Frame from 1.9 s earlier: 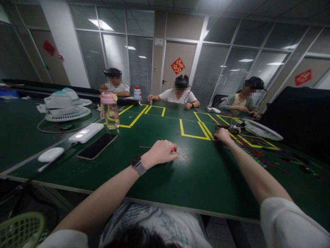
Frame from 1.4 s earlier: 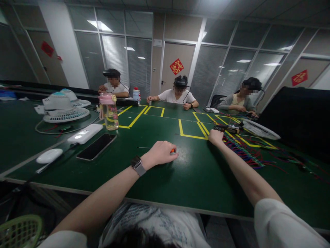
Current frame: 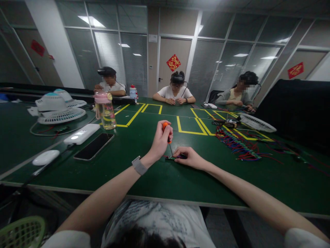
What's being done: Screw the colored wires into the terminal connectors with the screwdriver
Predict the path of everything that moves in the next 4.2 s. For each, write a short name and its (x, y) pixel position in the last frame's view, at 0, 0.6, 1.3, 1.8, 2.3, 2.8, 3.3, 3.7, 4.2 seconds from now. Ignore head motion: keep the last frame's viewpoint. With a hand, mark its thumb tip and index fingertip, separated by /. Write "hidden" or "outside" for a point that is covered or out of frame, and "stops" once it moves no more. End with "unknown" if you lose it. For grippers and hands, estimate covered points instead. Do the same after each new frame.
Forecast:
orange-handled screwdriver: (169, 138) (169, 140) (175, 141) (175, 141) (172, 143) (172, 141) (174, 141) (170, 144) (171, 144)
left hand: (171, 125)/(170, 125) (173, 126)/(171, 126) (180, 131)/(184, 128) (184, 134)/(180, 133) (179, 133)/(176, 132) (179, 131)/(176, 134) (175, 136)/(181, 133) (177, 136)/(173, 134) (175, 134)/(173, 136)

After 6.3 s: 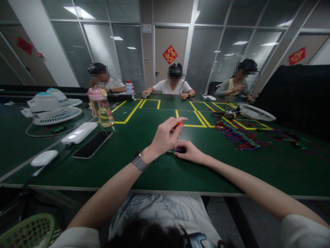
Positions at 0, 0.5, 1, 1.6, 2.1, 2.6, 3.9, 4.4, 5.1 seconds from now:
orange-handled screwdriver: (176, 134) (175, 134) (175, 136) (174, 135) (173, 134) (172, 133) (169, 132) (175, 134) (178, 134)
left hand: (182, 126)/(188, 122) (183, 126)/(185, 122) (183, 127)/(182, 125) (182, 126)/(185, 122) (178, 122)/(183, 118) (175, 122)/(179, 116) (174, 117)/(174, 117) (184, 124)/(185, 123) (183, 123)/(190, 120)

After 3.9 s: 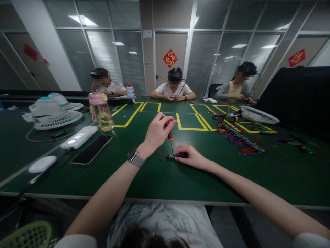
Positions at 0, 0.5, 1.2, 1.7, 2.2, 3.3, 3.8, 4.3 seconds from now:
orange-handled screwdriver: (170, 136) (175, 139) stops
left hand: (175, 121)/(175, 121) (185, 129)/(185, 127) (183, 128)/(192, 125) (185, 129)/(186, 127) (184, 128)/(186, 126) (183, 127)/(188, 124) (185, 128)/(187, 125) (187, 130)/(189, 126)

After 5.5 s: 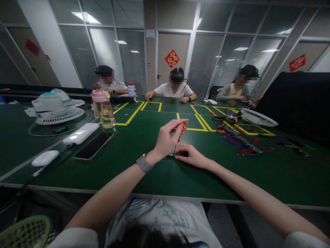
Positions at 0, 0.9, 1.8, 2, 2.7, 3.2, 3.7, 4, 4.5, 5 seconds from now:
left hand: (183, 126)/(190, 122) (181, 125)/(188, 119) (184, 127)/(189, 123) (184, 127)/(190, 121) (188, 131)/(190, 126) (188, 130)/(189, 126) (189, 131)/(189, 125) (183, 126)/(191, 121) stops

